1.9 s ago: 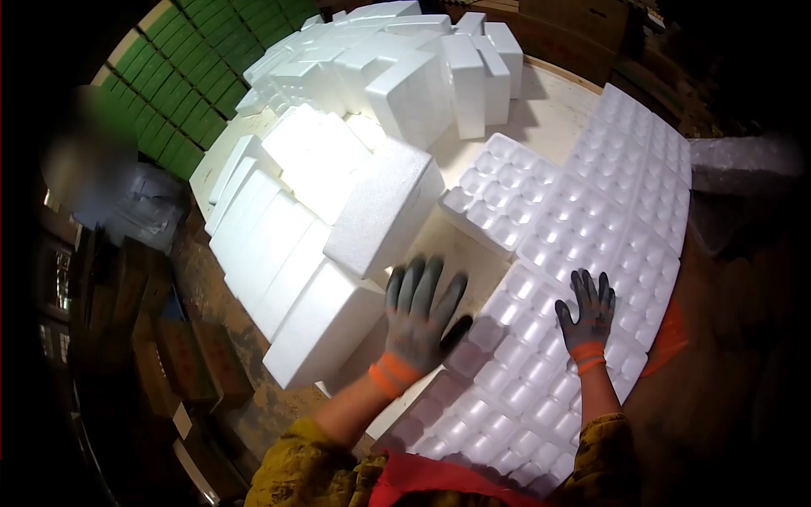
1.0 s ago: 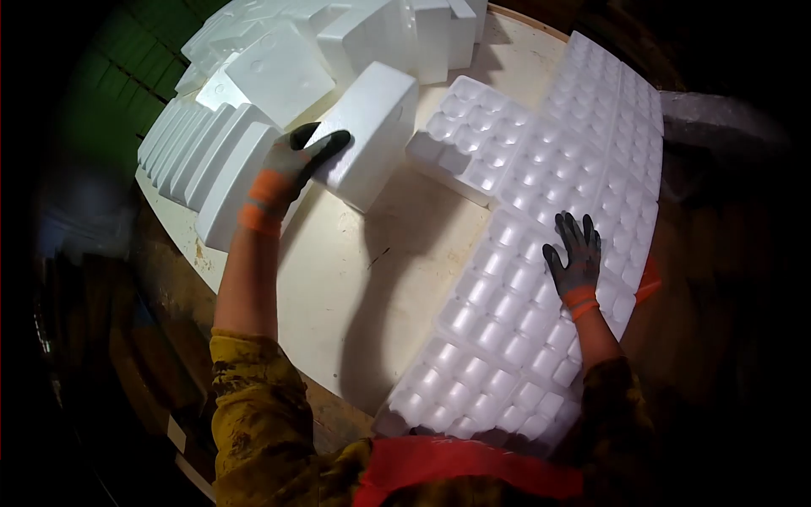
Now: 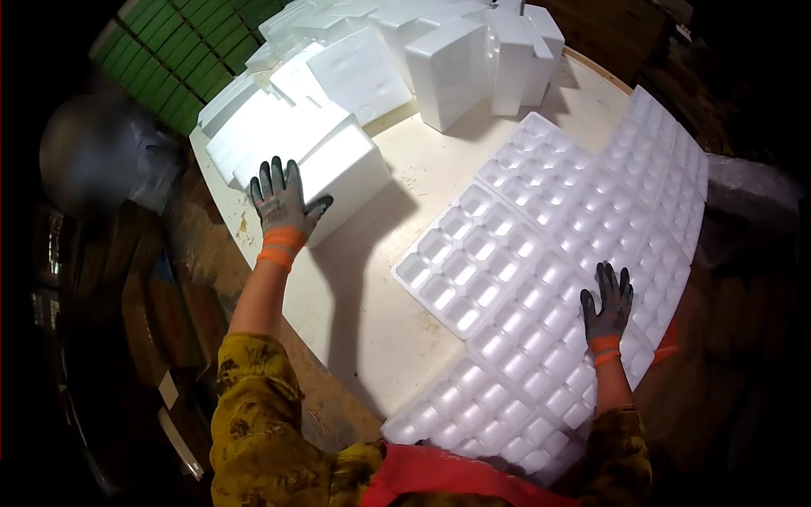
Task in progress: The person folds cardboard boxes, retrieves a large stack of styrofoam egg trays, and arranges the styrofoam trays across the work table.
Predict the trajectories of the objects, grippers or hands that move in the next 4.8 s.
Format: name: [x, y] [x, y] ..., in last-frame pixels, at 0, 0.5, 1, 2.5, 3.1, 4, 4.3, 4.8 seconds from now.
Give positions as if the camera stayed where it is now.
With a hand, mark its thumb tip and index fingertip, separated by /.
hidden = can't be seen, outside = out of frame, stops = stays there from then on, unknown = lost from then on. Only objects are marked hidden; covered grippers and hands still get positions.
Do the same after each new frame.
white styrofoam egg tray: [336, 177] [345, 338] [400, 349] stops
white styrofoam egg tray: [302, 146] [302, 146] [302, 146] [321, 186] [399, 187] [388, 203] stops
white styrofoam egg tray: hidden [312, 169] [312, 169] [312, 169] [312, 169] [303, 278] [331, 279] [331, 280]
left hand: [324, 202]/[290, 158] [347, 390]/[332, 365] [357, 264]/[322, 222] [342, 217]/[334, 196] [432, 212]/[425, 201] [304, 315]/[300, 301] [333, 340]/[339, 315] [358, 322]/[345, 298]

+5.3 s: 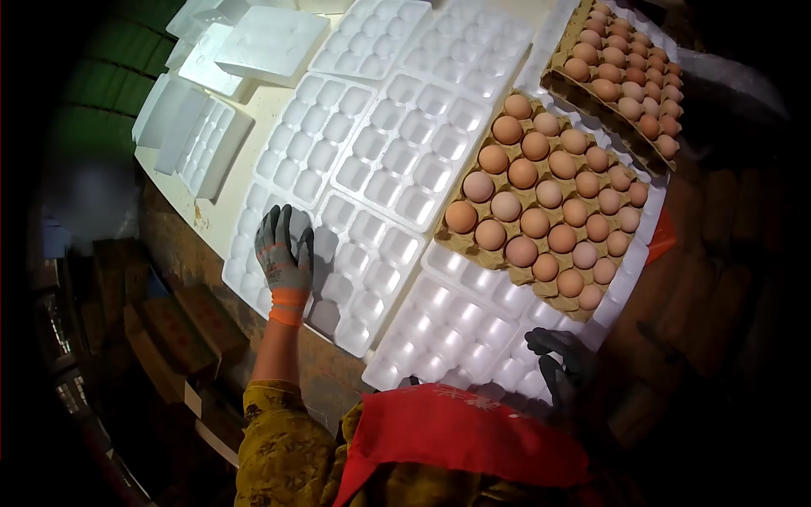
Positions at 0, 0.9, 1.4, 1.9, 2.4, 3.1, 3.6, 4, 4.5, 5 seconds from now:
cardboard flat of brown eggs: [547, 205] [547, 205] [555, 209] [541, 299] [514, 340] stops
white styrofoam egg tray: [213, 148] [213, 148] [213, 148] [213, 148] [213, 148] [213, 148] [213, 148] [213, 148] [222, 148] [227, 161]
left hand: [306, 237]/[289, 207] [323, 263]/[306, 230] [489, 165]/[482, 163] [445, 296]/[447, 271] [427, 306]/[438, 286] [278, 361]/[277, 347] [246, 322]/[223, 273] [224, 311]/[226, 261] [189, 212]/[181, 175] [163, 138]/[154, 115]
right hand: [543, 365]/[537, 338] [653, 296]/[659, 270] [620, 251]/[618, 243] [612, 359]/[609, 343] [623, 360]/[623, 343] [419, 412]/[427, 390] [277, 351]/[266, 309] [247, 309]/[259, 272] [306, 82]/[336, 56] [281, 103]/[302, 76]

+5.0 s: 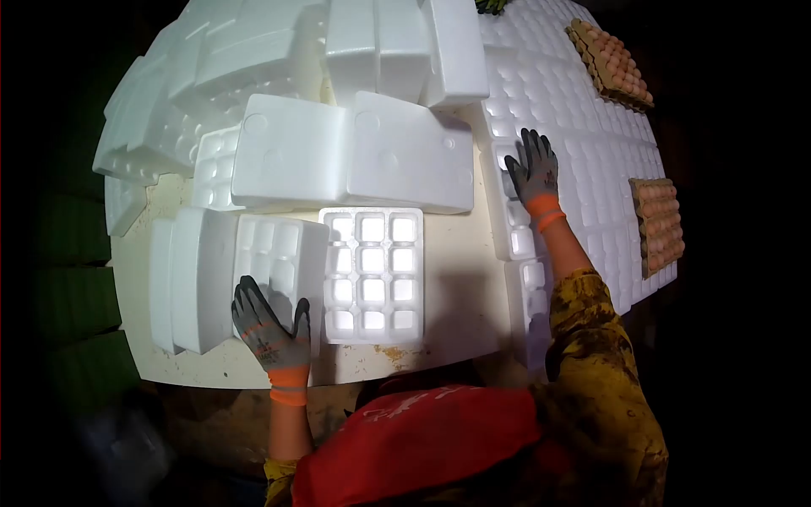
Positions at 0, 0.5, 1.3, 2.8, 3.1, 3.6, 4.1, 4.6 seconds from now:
white styrofoam egg tray: [279, 273] [279, 277] [270, 290] [162, 314] [170, 320] [183, 307] [179, 292] [209, 300]
white styrofoam egg tray: [408, 155] [408, 155] [408, 155] [408, 155] [427, 94] [442, 74] stops
white styrofoam egg tray: [289, 152] [289, 152] [289, 152] [289, 152] [289, 152] [297, 136] [391, 226] [434, 190]
left hand: [295, 302]/[247, 279] [297, 310]/[264, 280] [273, 326]/[244, 300] [154, 321]/[151, 320] [167, 331]/[164, 329] [178, 318]/[168, 318] [173, 308]/[163, 303] [200, 316]/[187, 307]
right hand: [508, 161]/[526, 131] [512, 317]/[541, 286] [504, 242]/[524, 207] [487, 183]/[509, 162] [440, 162]/[437, 137] [338, 195]/[332, 146] [369, 292]/[379, 246] [338, 316]/[308, 252]

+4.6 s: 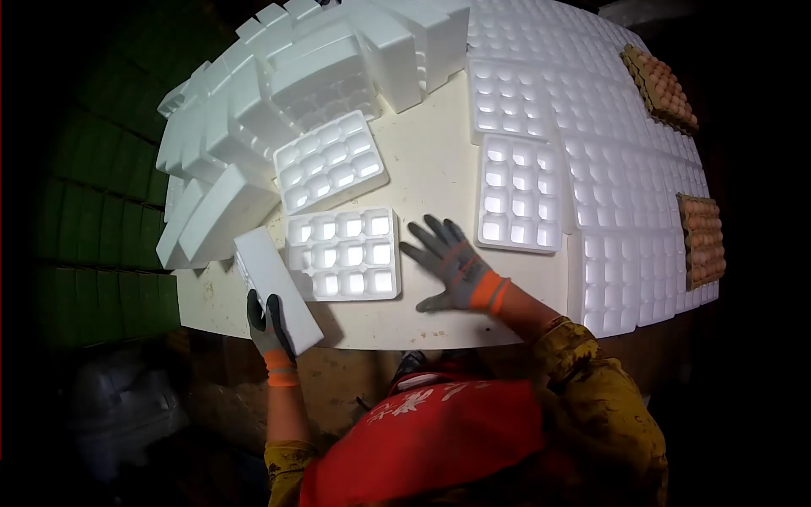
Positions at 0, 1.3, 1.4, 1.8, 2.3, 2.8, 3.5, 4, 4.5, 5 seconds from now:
white styrofoam egg tray: [279, 289] [240, 299] [223, 302] [193, 283] [206, 280] [210, 278] [226, 274] [227, 279] [214, 285] [225, 286]
white styrofoam egg tray: hidden [429, 70] [429, 70] [429, 116] [431, 126] [440, 90] [440, 90] [440, 90] hidden hidden
white styrofoam egg tray: hidden [334, 106] [334, 106] [334, 106] [334, 106] [334, 106] [392, 247] [455, 170] stops
white styrofoam egg tray: hidden [264, 138] [264, 138] [264, 138] [264, 138] [264, 138] [264, 138] [264, 138] [412, 244] [422, 331]
left hand: [272, 300]/[257, 291] [248, 310]/[224, 300] [226, 311]/[206, 310] [193, 284]/[180, 292] [205, 280]/[191, 287] [208, 278]/[193, 285] [231, 276]/[213, 269] [235, 284]/[216, 276] [217, 286]/[200, 283] [236, 288]/[216, 277]
right hand: [422, 306]/[403, 241] [457, 178]/[498, 133] [464, 98]/[515, 54] [463, 74]/[478, 56] [399, 172]/[413, 141] [387, 205]/[401, 154] [400, 308]/[378, 278] [309, 255]/[314, 202] [432, 324]/[455, 286] [360, 360]/[387, 326]

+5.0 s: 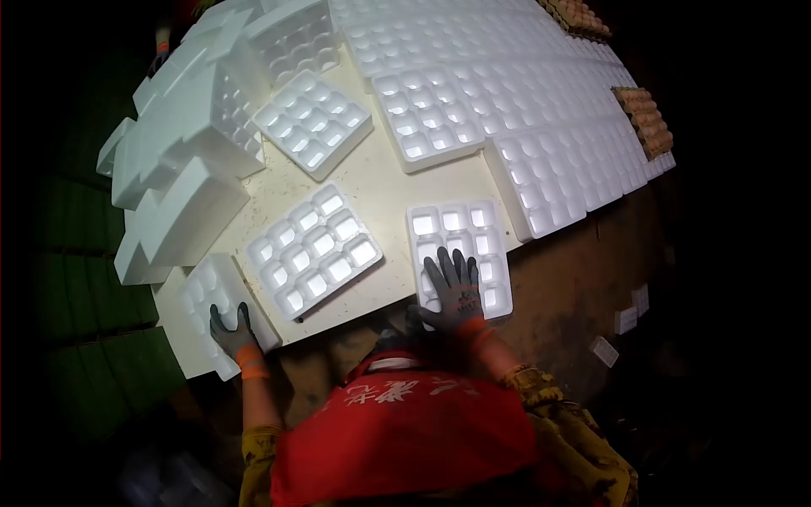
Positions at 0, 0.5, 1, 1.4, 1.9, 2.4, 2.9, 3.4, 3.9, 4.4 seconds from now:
white styrofoam egg tray: [228, 311] [219, 321] [212, 334] [212, 317] [203, 306] [202, 307] [201, 312] [206, 317] [207, 332] [188, 339]
white styrofoam egg tray: [313, 250] [313, 250] [313, 250] [313, 250] [313, 250] [313, 250] [313, 250] [313, 250] [378, 253] [352, 244]
white styrofoam egg tray: [459, 257] [478, 200] [478, 200] [478, 200] [478, 200] [478, 200] [478, 200] [478, 200] [478, 200] hidden
white styrofoam egg tray: [313, 123] [313, 123] [325, 170] [325, 174] [325, 174] [325, 174] [333, 165] [348, 132] stops
white styrofoam egg tray: [294, 44] [294, 44] [294, 44] [294, 44] [292, 40] [314, 68] stops
left hand: [242, 306]/[214, 305] [240, 326]/[211, 321] [238, 341]/[208, 334] [244, 324]/[212, 314] [235, 311]/[204, 304] [234, 310]/[203, 301] [232, 309]/[205, 304] [235, 311]/[205, 310] [239, 341]/[208, 327] [221, 364]/[193, 342]
right hand: [416, 310]/[429, 260] [363, 193]/[347, 160] [336, 222]/[335, 211] [286, 57]/[321, 46] [308, 60]/[301, 40] [334, 97]/[322, 88] [316, 225]/[306, 183] [311, 294]/[283, 253] [361, 304]/[396, 264] [206, 224]/[236, 161]

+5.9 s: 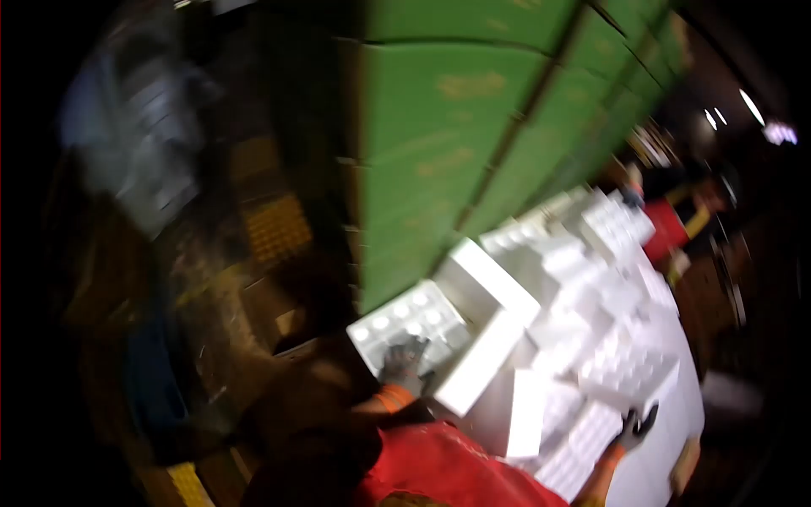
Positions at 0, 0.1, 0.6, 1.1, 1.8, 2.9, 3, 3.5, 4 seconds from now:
white styrofoam egg tray: [405, 330] [415, 330] [426, 334] [401, 317] [404, 331] [399, 324] stops
white styrofoam egg tray: [627, 370] [650, 395] [598, 414] [632, 443] [627, 455] stops
white styrofoam egg tray: hidden hidden [619, 345] [619, 345] [636, 376] [630, 339] [626, 343] [622, 344] [622, 347]
left hand: [429, 373]/[425, 340] [429, 375]/[427, 339] [428, 376]/[433, 342] [405, 354]/[411, 336] [411, 378]/[404, 345] [407, 375]/[407, 346] [408, 374]/[408, 345] [406, 374]/[407, 345] [402, 377]/[405, 349]
right hand: [635, 413]/[655, 405] [642, 431]/[661, 434] [590, 434]/[620, 425] [617, 454]/[631, 443] [629, 399]/[644, 374] [608, 369]/[620, 353] [607, 365]/[616, 352] [594, 369]/[602, 354] [590, 366]/[598, 354]

